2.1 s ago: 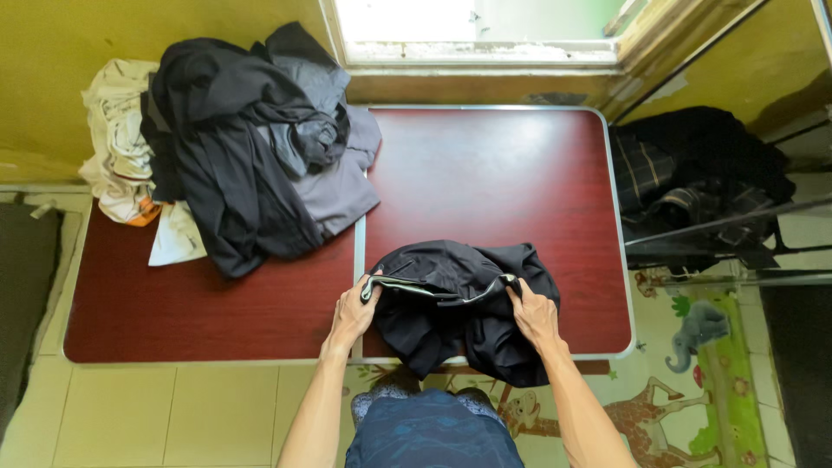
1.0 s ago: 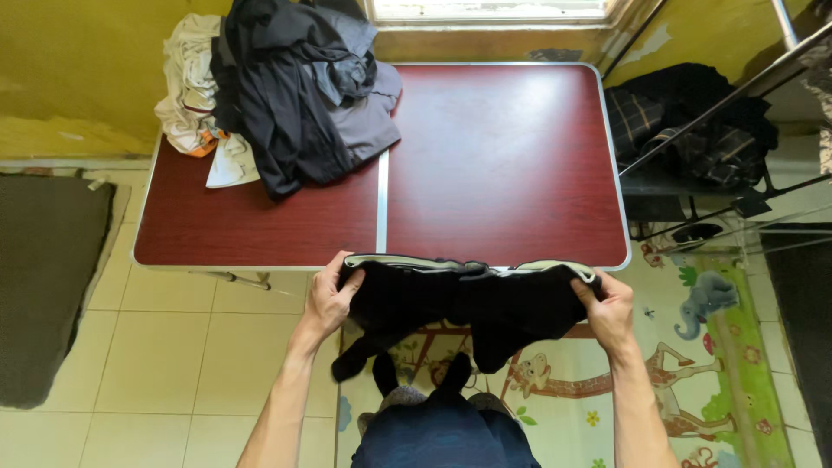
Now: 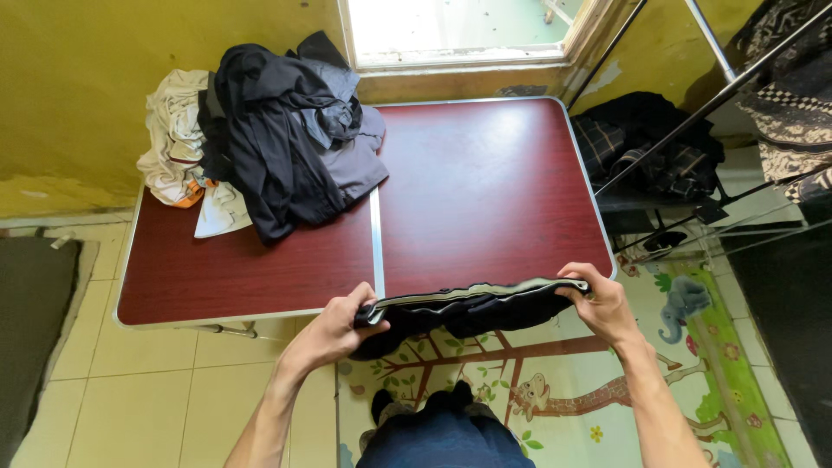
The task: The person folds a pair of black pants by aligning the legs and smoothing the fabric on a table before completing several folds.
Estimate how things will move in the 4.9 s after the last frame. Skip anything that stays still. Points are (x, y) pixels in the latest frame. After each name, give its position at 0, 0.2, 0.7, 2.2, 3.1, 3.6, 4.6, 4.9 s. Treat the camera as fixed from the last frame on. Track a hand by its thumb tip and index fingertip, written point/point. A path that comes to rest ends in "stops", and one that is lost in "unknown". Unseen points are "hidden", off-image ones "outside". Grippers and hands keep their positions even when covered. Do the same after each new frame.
black pants: (468, 312) (439, 316) (444, 322) (451, 306) (451, 298) (453, 297) (462, 260) (449, 314)
left hand: (385, 324)/(366, 310) (379, 311)/(374, 276) (351, 307)/(337, 292) (352, 270)/(342, 270) (349, 261)/(346, 254) (353, 263)/(352, 259) (468, 309)/(446, 281) (420, 304)/(430, 290)
right hand: (561, 289)/(561, 272) (570, 305)/(539, 300) (558, 328)/(552, 321) (557, 283)/(575, 289) (547, 287)/(549, 285) (546, 269)/(560, 271) (476, 290)/(457, 288) (482, 301)/(485, 272)

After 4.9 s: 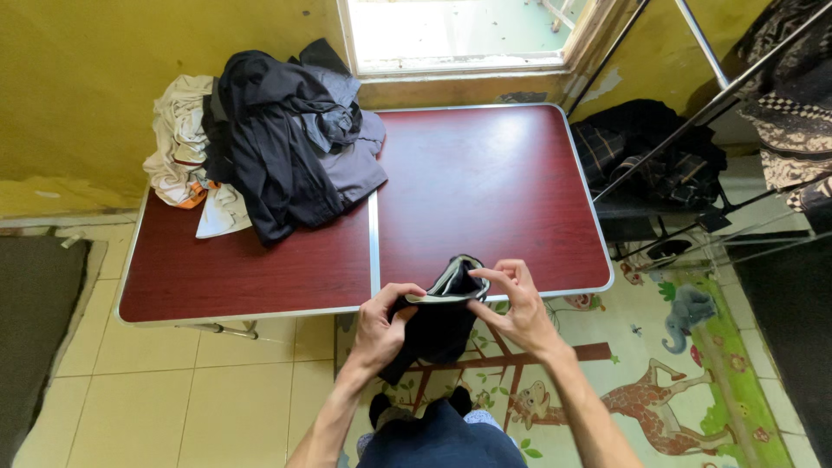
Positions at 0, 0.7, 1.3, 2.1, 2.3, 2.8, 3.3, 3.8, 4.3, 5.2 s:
black pants: (439, 319) (440, 314) (452, 332) (505, 310) (519, 308) (540, 305) (483, 314) (431, 256) (422, 249) (354, 254)
left hand: (410, 308)/(420, 294) (400, 294)/(391, 265) (451, 311)/(454, 278) (413, 349)/(420, 338) (407, 359)/(412, 346) (367, 349)/(366, 339) (296, 327)/(293, 329) (254, 235)/(250, 229) (311, 249)/(312, 235) (406, 297)/(414, 253)
right hand: (472, 306)/(476, 277) (466, 310)/(469, 281) (454, 314)/(461, 292) (574, 264)/(577, 245) (625, 250)/(633, 236) (698, 260)/(707, 257) (669, 283)/(675, 283) (597, 227)/(608, 227) (539, 192)/(548, 192) (461, 292)/(442, 268)

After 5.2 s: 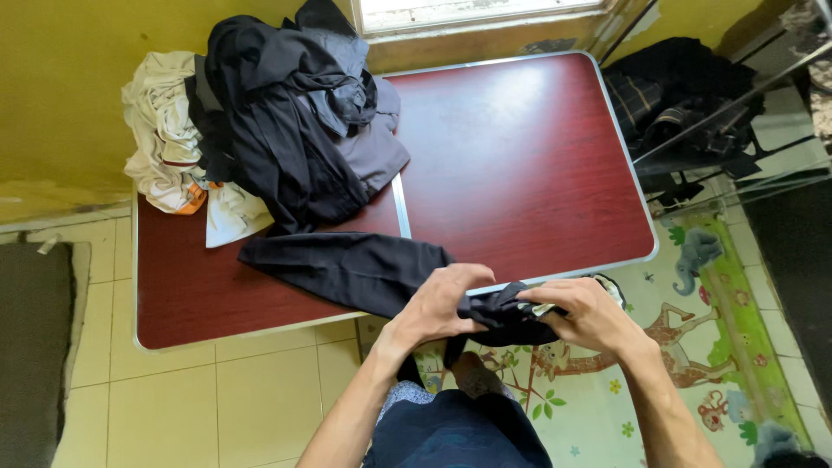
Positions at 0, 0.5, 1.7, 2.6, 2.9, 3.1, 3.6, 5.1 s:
black pants: (410, 278) (519, 353) (619, 367) (633, 345) (640, 328) (616, 324) (519, 315) (430, 231)
left hand: (479, 323)/(487, 274) (507, 353)/(505, 337) (544, 378)/(539, 359) (473, 373)/(459, 364) (433, 376)/(430, 368) (401, 374)/(406, 365) (312, 337)/(316, 328) (391, 243)/(382, 215)
right hand: (545, 315)/(521, 290) (697, 344)/(667, 321) (725, 374)/(713, 354) (824, 306)/(830, 296) outside outside (723, 252)/(726, 249) (528, 219)/(532, 197)

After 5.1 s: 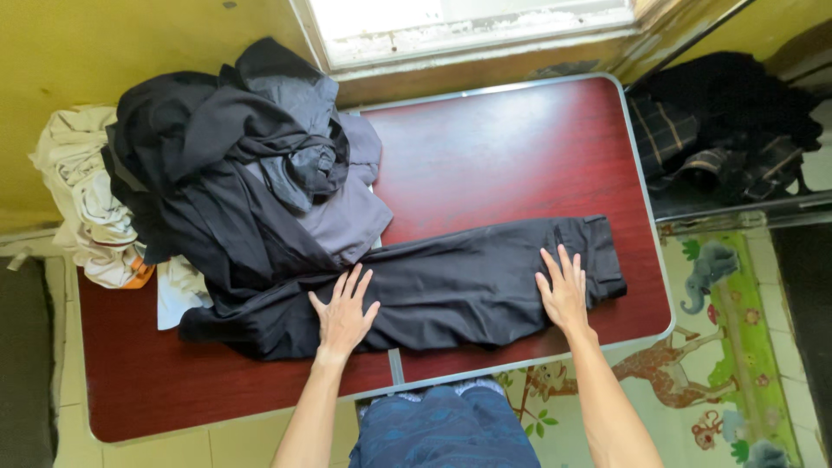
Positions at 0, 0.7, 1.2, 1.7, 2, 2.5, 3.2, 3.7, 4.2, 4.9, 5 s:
left hand: (377, 306)/(367, 274) (459, 348)/(449, 359) (467, 314)/(441, 317) (469, 329)/(460, 324) (481, 313)/(478, 319) (446, 336)/(450, 345) (467, 328)/(461, 327) (436, 332)/(407, 328) (409, 328)/(357, 319) (488, 329)/(480, 309) (502, 345)/(491, 306)
right hand: (537, 278)/(544, 251) (583, 294)/(584, 276) (572, 283)/(569, 263) (574, 283)/(571, 263) (575, 282)/(571, 262) (576, 280)/(573, 256) (579, 270)/(580, 248) (525, 243)/(526, 224) (540, 229)/(540, 212) (579, 281)/(612, 261) (580, 285)/(593, 273)

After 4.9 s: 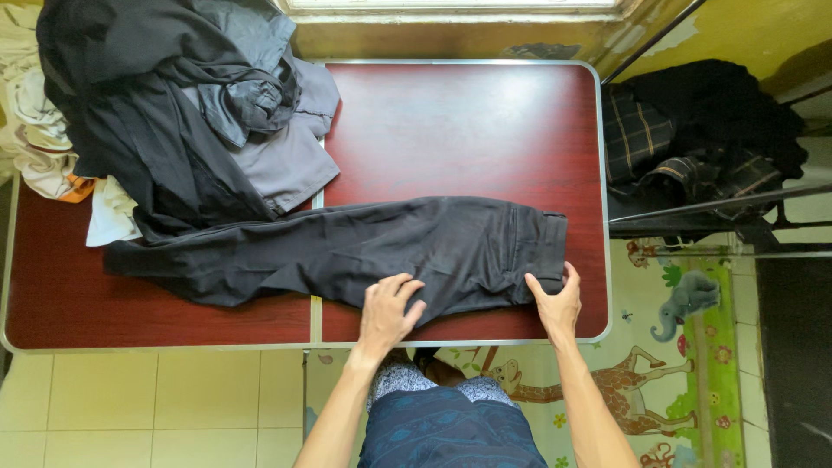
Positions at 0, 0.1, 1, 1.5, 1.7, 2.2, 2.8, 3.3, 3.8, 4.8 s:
black pants: (361, 255) (363, 254) (364, 256) (370, 258) (384, 266) (378, 268) (385, 266) (370, 269) (383, 273) (381, 276)
left hand: (420, 304)/(416, 282) (431, 323)/(428, 281) (419, 303)/(414, 290) (421, 316)/(426, 299) (389, 314)/(399, 300) (299, 314)/(301, 303) (177, 266)/(180, 246) (157, 266)/(156, 251) (199, 310)/(212, 308) (204, 278)/(191, 264)
right hand: (528, 275)/(567, 261) (529, 280)/(549, 272) (478, 309)/(480, 286) (525, 299)/(522, 292) (534, 314)/(533, 306) (518, 315)/(514, 304) (339, 263)/(331, 239) (302, 265)/(301, 253) (343, 296)/(346, 297) (297, 271)/(300, 267)

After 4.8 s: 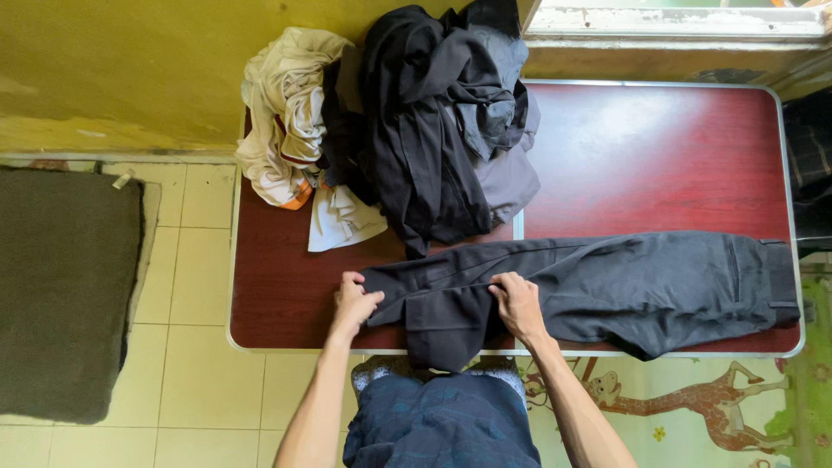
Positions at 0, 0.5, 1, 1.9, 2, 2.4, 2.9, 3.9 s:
black pants: (578, 292) (570, 293) (569, 292) (566, 293) (566, 296) (566, 294) (557, 298) (572, 298)
left hand: (379, 294)/(362, 280) (371, 280)/(349, 250) (354, 279)/(348, 258) (351, 276)/(341, 274) (357, 277)/(340, 267) (362, 312)/(347, 286) (364, 292)/(331, 258) (360, 279)/(350, 268)
right hand: (491, 287)/(492, 283) (483, 284)/(481, 273) (493, 268)/(493, 259) (468, 258)/(466, 245) (464, 267)/(462, 254) (474, 315)/(478, 298) (472, 327)/(471, 317) (505, 280)/(504, 265)

